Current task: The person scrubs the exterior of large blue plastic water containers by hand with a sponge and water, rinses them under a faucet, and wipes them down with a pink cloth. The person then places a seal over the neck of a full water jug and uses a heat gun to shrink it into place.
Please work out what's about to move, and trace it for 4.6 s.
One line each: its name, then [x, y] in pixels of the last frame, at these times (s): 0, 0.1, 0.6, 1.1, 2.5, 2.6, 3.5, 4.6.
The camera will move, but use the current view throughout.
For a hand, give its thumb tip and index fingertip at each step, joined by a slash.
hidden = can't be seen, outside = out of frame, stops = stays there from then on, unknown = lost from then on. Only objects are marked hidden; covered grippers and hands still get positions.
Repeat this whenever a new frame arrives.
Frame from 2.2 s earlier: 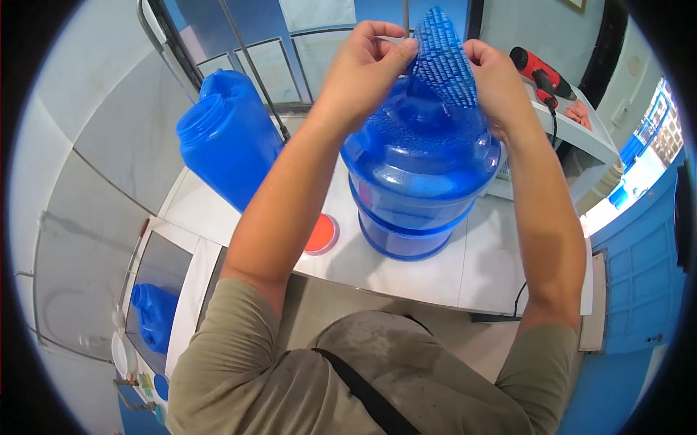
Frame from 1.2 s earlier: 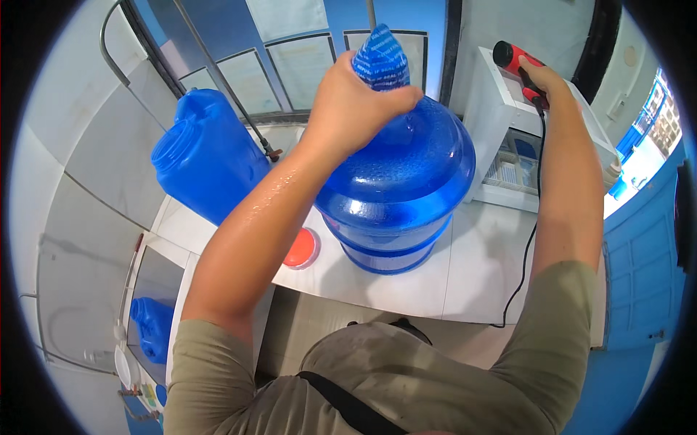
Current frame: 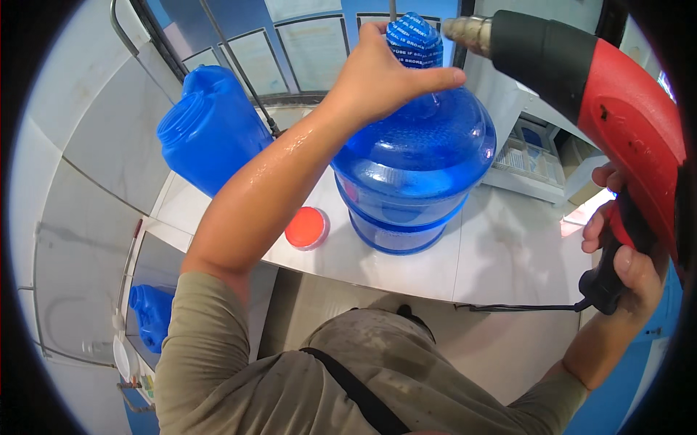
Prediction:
round translucent blue water jug: [412, 163] [412, 163] [412, 163] [412, 163] [407, 151] [408, 150] [404, 146] [390, 170]
blue printed shrink seal: [414, 41] [415, 37] [415, 44] [412, 56] [411, 62] [411, 60] [396, 51] [418, 52]
red and black heat gun: [615, 125] [611, 107] [600, 109] [579, 157] [569, 164] [573, 174] [592, 99] [559, 86]
left hand: [453, 77]/[398, 35] [444, 75]/[406, 48] [434, 87]/[400, 48] [424, 115]/[402, 36] [448, 14]/[455, 35] [437, 5]/[428, 12] [420, 86]/[413, 30] [338, 117]/[367, 129]
right hand: [629, 251]/[622, 155] [626, 246]/[622, 150] [625, 239]/[620, 148] [588, 247]/[586, 171] [570, 245]/[566, 182] [573, 246]/[570, 188] [602, 146]/[582, 112] [386, 85]/[401, 49]

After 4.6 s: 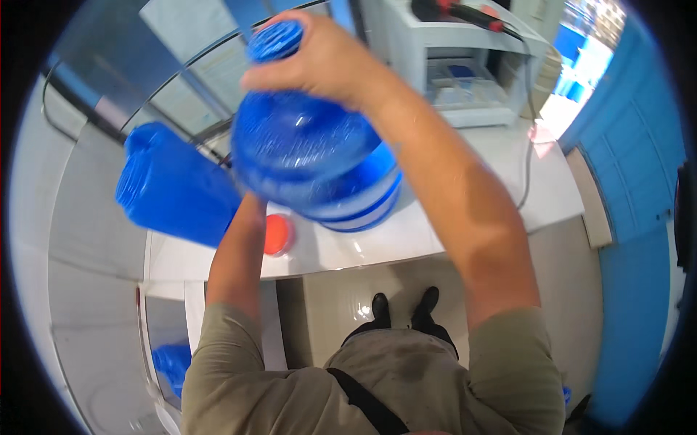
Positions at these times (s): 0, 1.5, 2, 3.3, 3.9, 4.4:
round translucent blue water jug: [316, 152] [640, 248] [635, 159] [547, 43] [527, 42] [513, 59]
blue printed shrink seal: [276, 41] [671, 263] [661, 165] [568, 36] [540, 37] [523, 67]
left hand: [257, 126]/[289, 125] [591, 211]/[585, 222] [586, 136]/[584, 150] [508, 41]/[511, 48] [494, 55]/[497, 63] [491, 88]/[494, 97]
right hand: [250, 83]/[260, 46] [669, 265]/[671, 257] [660, 166]/[659, 160] [568, 37]/[565, 31] [537, 35]/[536, 34] [520, 65]/[520, 66]

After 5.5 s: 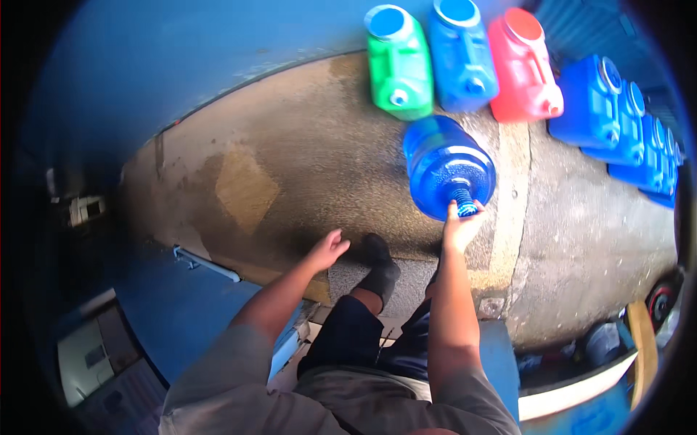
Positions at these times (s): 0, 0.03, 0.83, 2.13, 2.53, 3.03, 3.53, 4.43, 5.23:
round translucent blue water jug: [449, 169] [438, 167] hidden hidden outside hidden hidden hidden hidden
left hand: [352, 237]/[343, 224] [339, 252]/[331, 238] [365, 409]/[369, 406] outside outside outside [232, 408]/[234, 407] [164, 372]/[163, 371] [159, 369]/[162, 368]
right hand: [455, 203]/[479, 201] [448, 199]/[473, 198] [316, 264]/[313, 256] outside outside [221, 416]/[221, 413] [186, 388]/[186, 384] [154, 368]/[154, 367] [150, 369]/[150, 369]

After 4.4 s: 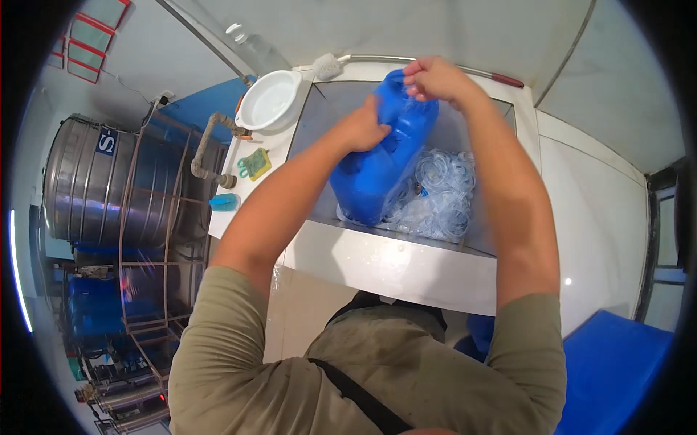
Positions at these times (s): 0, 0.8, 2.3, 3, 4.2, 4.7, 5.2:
blue rectangular water container: [383, 152] [398, 152] [414, 154] [389, 150] [403, 150] [379, 142] [327, 95]
clear plastic wrap: [414, 100] [423, 82] [413, 75] hidden hidden hidden hidden
left hand: [389, 128]/[380, 103] [406, 97]/[395, 101] [440, 105]/[431, 100] [368, 134]/[380, 107] [401, 141]/[390, 120] [307, 148]/[322, 146] [257, 147]/[285, 150]
right hand: [420, 71]/[414, 66] [423, 48]/[421, 46] [415, 36]/[412, 35] [415, 60]/[414, 58] [424, 136]/[405, 111] [392, 87]/[369, 71] outside

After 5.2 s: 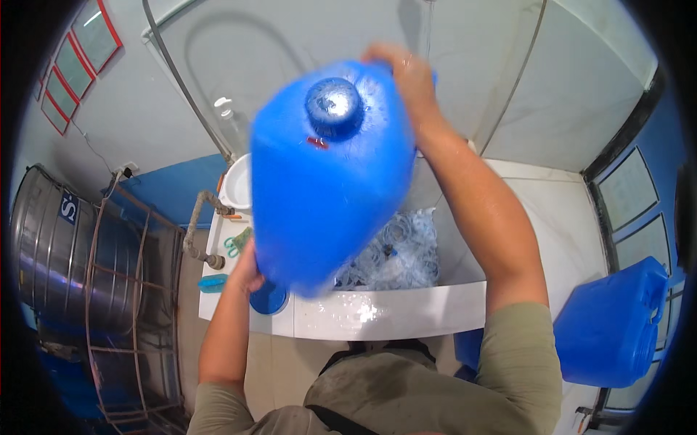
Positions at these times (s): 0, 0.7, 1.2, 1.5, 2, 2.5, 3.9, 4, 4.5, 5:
blue rectangular water container: [332, 174] [345, 176] [355, 139] [349, 169] [345, 160] [374, 205] [328, 149] [328, 131] [346, 175] [345, 189]
left hand: [256, 225]/[279, 228] [266, 219]/[288, 223] [169, 197]/[200, 195] [215, 194]/[249, 207] [177, 184]/[210, 187] [214, 216]/[226, 203] [243, 207]/[272, 211] [234, 199]/[265, 202] [267, 214]/[293, 222] [254, 224]/[280, 231]
right hand: [356, 76]/[366, 70] [368, 73]/[380, 70] [450, 88]/[444, 93] [421, 168]/[415, 172] [401, 177]/[397, 178] [396, 145]/[399, 142] [375, 58]/[381, 50] [371, 38]/[374, 33] [369, 77]/[378, 69] [366, 89]/[375, 87]

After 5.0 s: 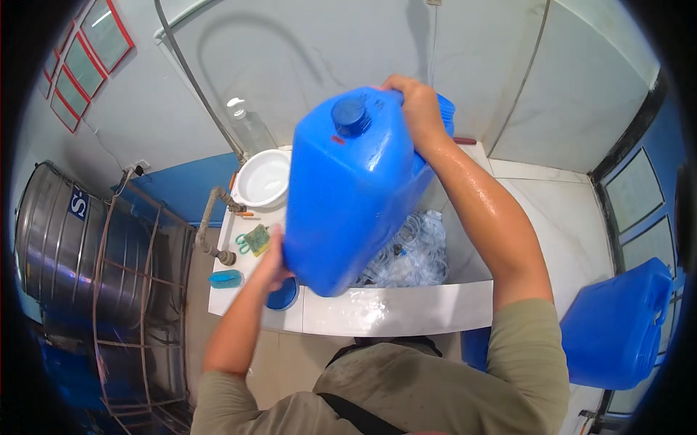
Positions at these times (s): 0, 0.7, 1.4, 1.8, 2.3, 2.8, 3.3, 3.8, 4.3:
blue rectangular water container: [357, 187] [343, 162] [426, 169] [473, 212] [493, 367] outside outside [583, 433] outside
left hand: [267, 220]/[292, 227] [202, 187]/[238, 194] [334, 153]/[314, 96] [394, 224]/[360, 134] [376, 415]/[378, 310] outside outside outside [455, 430]/[472, 405]
right hand: [378, 90]/[387, 89] [418, 172]/[410, 164] [467, 209]/[467, 200] [560, 239]/[557, 225] [553, 389]/[547, 349] outside/[548, 430] unknown

